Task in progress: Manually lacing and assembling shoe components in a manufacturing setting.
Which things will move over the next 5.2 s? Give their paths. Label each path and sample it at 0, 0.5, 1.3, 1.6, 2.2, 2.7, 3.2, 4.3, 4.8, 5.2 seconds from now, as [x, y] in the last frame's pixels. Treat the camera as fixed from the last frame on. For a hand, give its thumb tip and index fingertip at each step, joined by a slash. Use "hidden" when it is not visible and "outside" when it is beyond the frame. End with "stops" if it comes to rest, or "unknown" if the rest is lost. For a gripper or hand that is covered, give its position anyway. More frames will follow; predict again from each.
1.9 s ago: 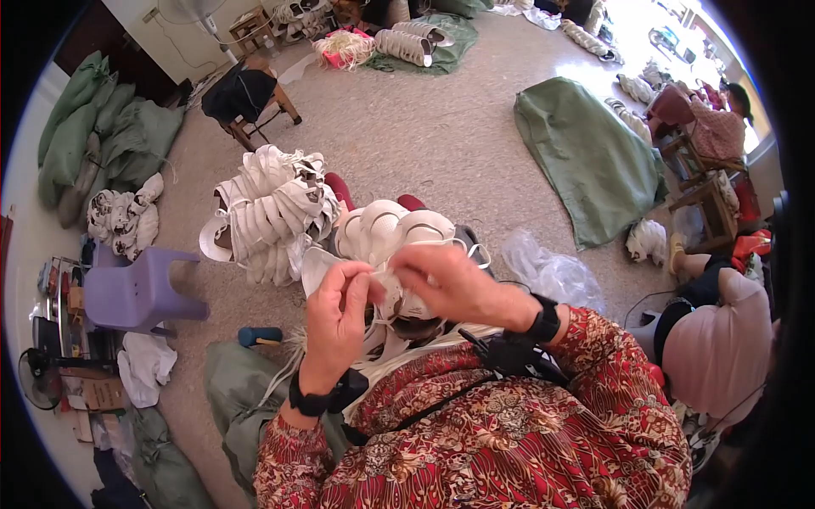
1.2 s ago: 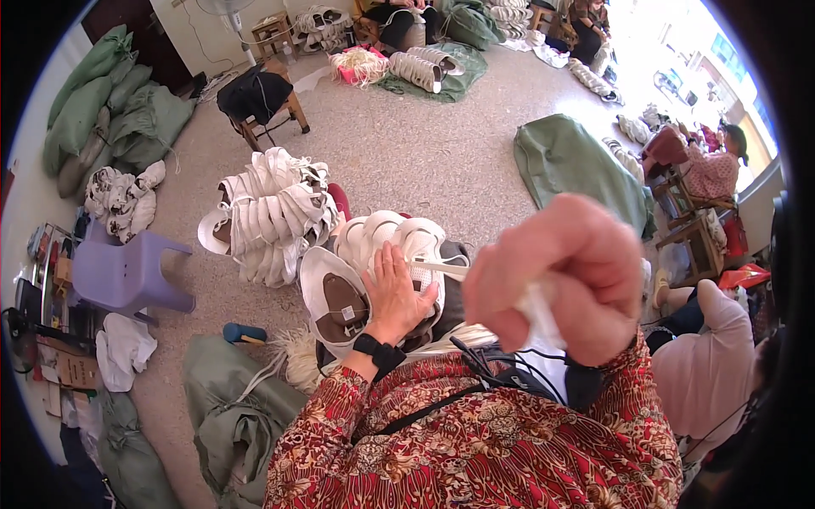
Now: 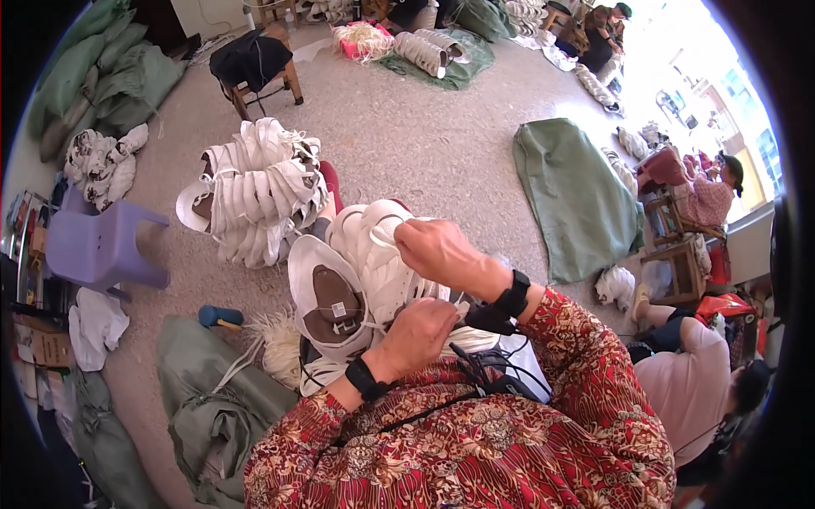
white shoelace: [405, 274] [432, 299] [422, 300] [429, 297] [461, 299] [431, 309] [441, 334] [434, 327] [425, 323] [449, 328]
white sneaker upper: [405, 270] [427, 274] [427, 276] [427, 275] [427, 275] [415, 281] [414, 283] [419, 278] [403, 272] [413, 276]
left hand: [457, 319]/[451, 317] [470, 342]/[466, 368] [468, 375]/[461, 390] [462, 354]/[452, 364] [452, 316]/[442, 323] [439, 343]/[439, 358] [456, 391]/[462, 405] [425, 411]/[433, 412] [429, 412]/[430, 412] [464, 399]/[455, 403]
right hand: [403, 247]/[409, 238] [416, 236]/[421, 226] [449, 297]/[448, 287] [469, 285]/[461, 271] [509, 283]/[497, 278] [410, 236]/[427, 231] [409, 236]/[425, 231] [435, 233]/[442, 216] [416, 309]/[424, 258] [459, 276]/[449, 273]

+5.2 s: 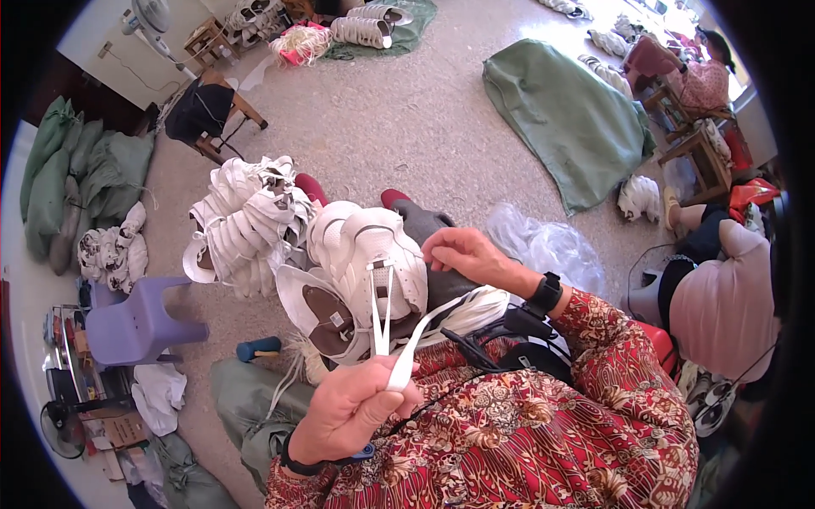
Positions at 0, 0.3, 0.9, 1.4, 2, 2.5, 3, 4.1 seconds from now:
white shoelace: [383, 331] [389, 329] [392, 301] [415, 307] [392, 271] [410, 267] [414, 268] [403, 263]
left hand: [405, 405]/[414, 404] [431, 407]/[438, 395] [372, 306]/[377, 292] [402, 279]/[404, 266] [348, 283]/[348, 271] [317, 299]/[318, 287] [414, 295]/[404, 282] [420, 282]/[421, 271]
right hand: [433, 252]/[424, 252] [414, 270]/[400, 274] [400, 316]/[399, 334] [493, 291]/[489, 311] [531, 231]/[530, 250] [605, 229]/[602, 242] [496, 242]/[484, 243] [428, 269]/[436, 267]

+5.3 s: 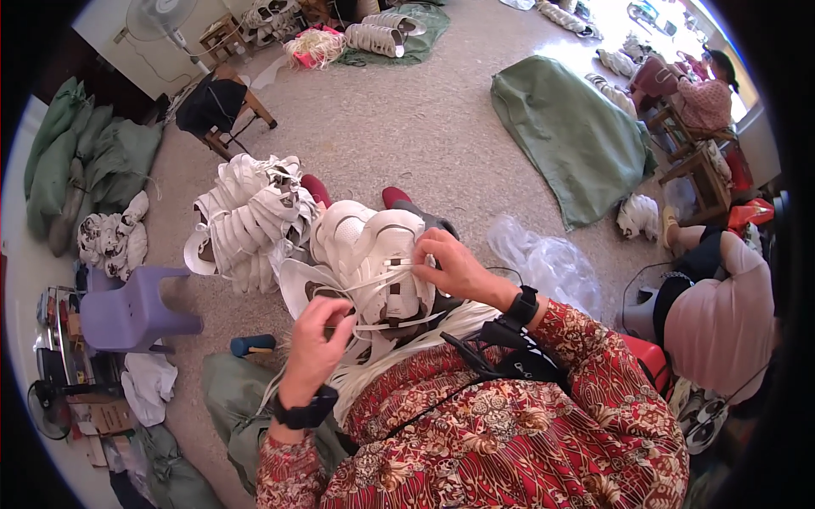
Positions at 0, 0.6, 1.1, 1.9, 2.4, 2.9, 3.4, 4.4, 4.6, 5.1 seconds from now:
white shoelace: [379, 280] [405, 276] [395, 311] [400, 272] [414, 258] [428, 256] [406, 258] [402, 253] [406, 251] [396, 256]
left hand: [350, 331]/[344, 322] [389, 298]/[389, 295] [352, 401]/[346, 389] [374, 301]/[371, 285] [351, 334]/[349, 319] [358, 292]/[355, 274] [366, 273]/[362, 254] [389, 296]/[384, 275] [391, 289]/[386, 268] [381, 293]/[375, 271]
right hand: [418, 271]/[422, 263] [420, 288]/[428, 278] [420, 286]/[418, 266] [422, 276]/[417, 262] [441, 262]/[438, 252] [495, 262]/[491, 255] [492, 273]/[490, 269] [409, 283]/[416, 284] [401, 286]/[409, 288] [399, 284]/[410, 288]

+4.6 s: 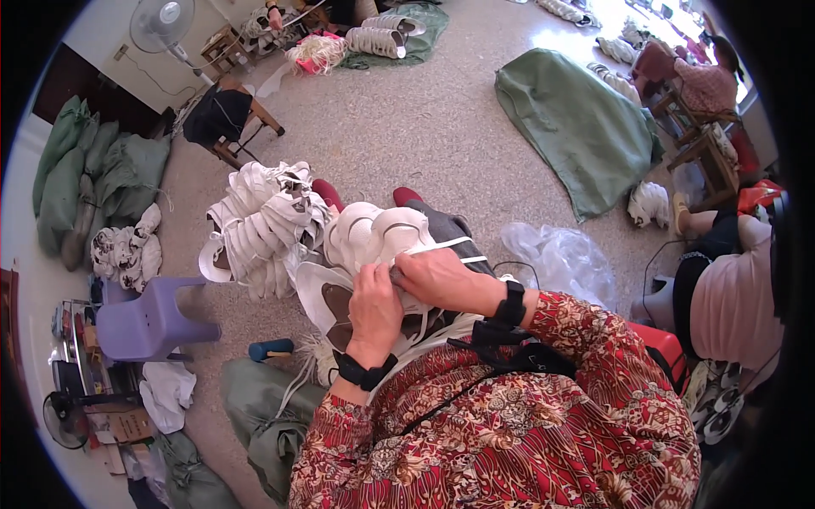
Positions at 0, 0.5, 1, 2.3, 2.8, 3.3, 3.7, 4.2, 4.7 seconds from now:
white shoelace: [420, 249] [411, 254] [448, 273] [432, 278] [440, 261] [447, 245] [453, 257] [458, 260] [422, 270]
left hand: [407, 287]/[401, 266] [397, 291]/[390, 270] [399, 286]/[389, 264] [402, 274]/[394, 264] [427, 297]/[422, 286] [417, 266]/[414, 261] [369, 296]/[369, 293] [376, 306]/[376, 299] [392, 268]/[393, 261]
right hand: [417, 284]/[424, 286] [414, 282]/[425, 286] [578, 280]/[583, 287] [478, 286]/[486, 293] [482, 243]/[465, 257] [532, 206]/[532, 244] [591, 191]/[591, 210] [642, 202]/[637, 204] [467, 240]/[463, 243]

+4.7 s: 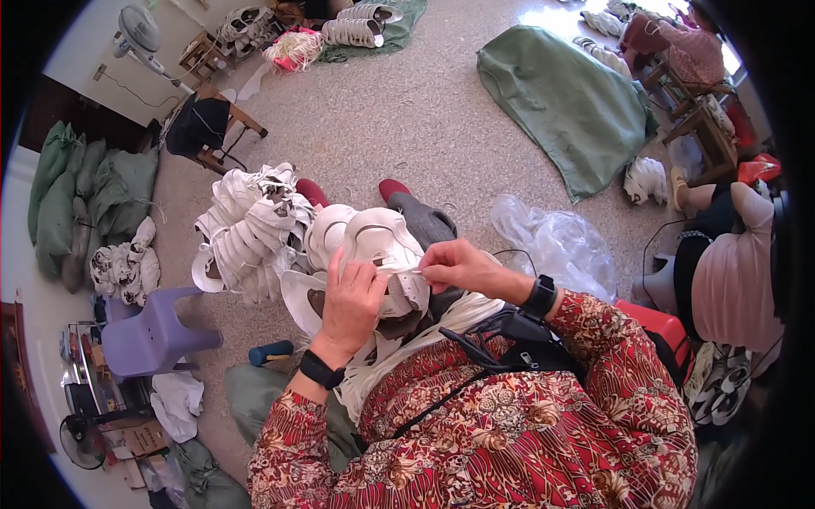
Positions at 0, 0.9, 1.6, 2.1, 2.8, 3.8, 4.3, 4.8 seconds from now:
white shoelace: [401, 270] [393, 270] [373, 285] [392, 281] [393, 294] [377, 272] [400, 265] [395, 264]
left hand: [371, 270]/[371, 262] [408, 290]/[411, 285] [343, 321]/[346, 318] [389, 309]/[381, 298] [356, 359]/[359, 355] [378, 296]/[379, 285] [355, 310]/[357, 299] [357, 281]/[356, 271]
right hand: [445, 235]/[441, 238] [423, 270]/[425, 267] [423, 274]/[426, 254] [416, 273]/[418, 266] [421, 282]/[426, 270] [395, 281]/[387, 272] [487, 182]/[477, 190] [493, 224]/[489, 207]

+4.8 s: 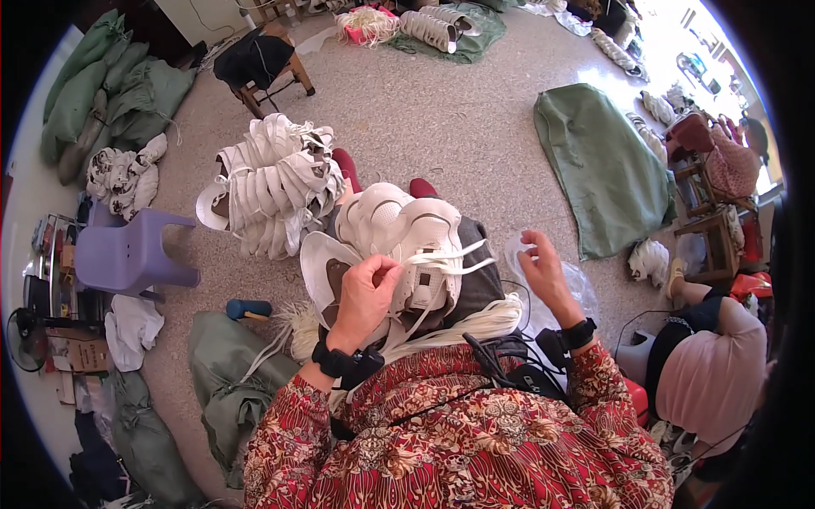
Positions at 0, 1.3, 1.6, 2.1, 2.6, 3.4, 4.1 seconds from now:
white shoelace: [436, 261] [436, 269] [452, 275] [424, 268] [427, 274] [426, 273] [423, 284]
left hand: [392, 265]/[394, 255] [406, 287]/[400, 277] [414, 285]/[409, 275] [409, 277]/[402, 264] [405, 325]/[397, 318] [405, 308]/[405, 316] [412, 314]/[412, 324]
right hand: [523, 253]/[524, 236] [505, 272]/[510, 274] [578, 299]/[580, 301] [452, 275]/[458, 278] [461, 278]/[465, 284] [453, 295]/[453, 301] [445, 328]/[444, 334]

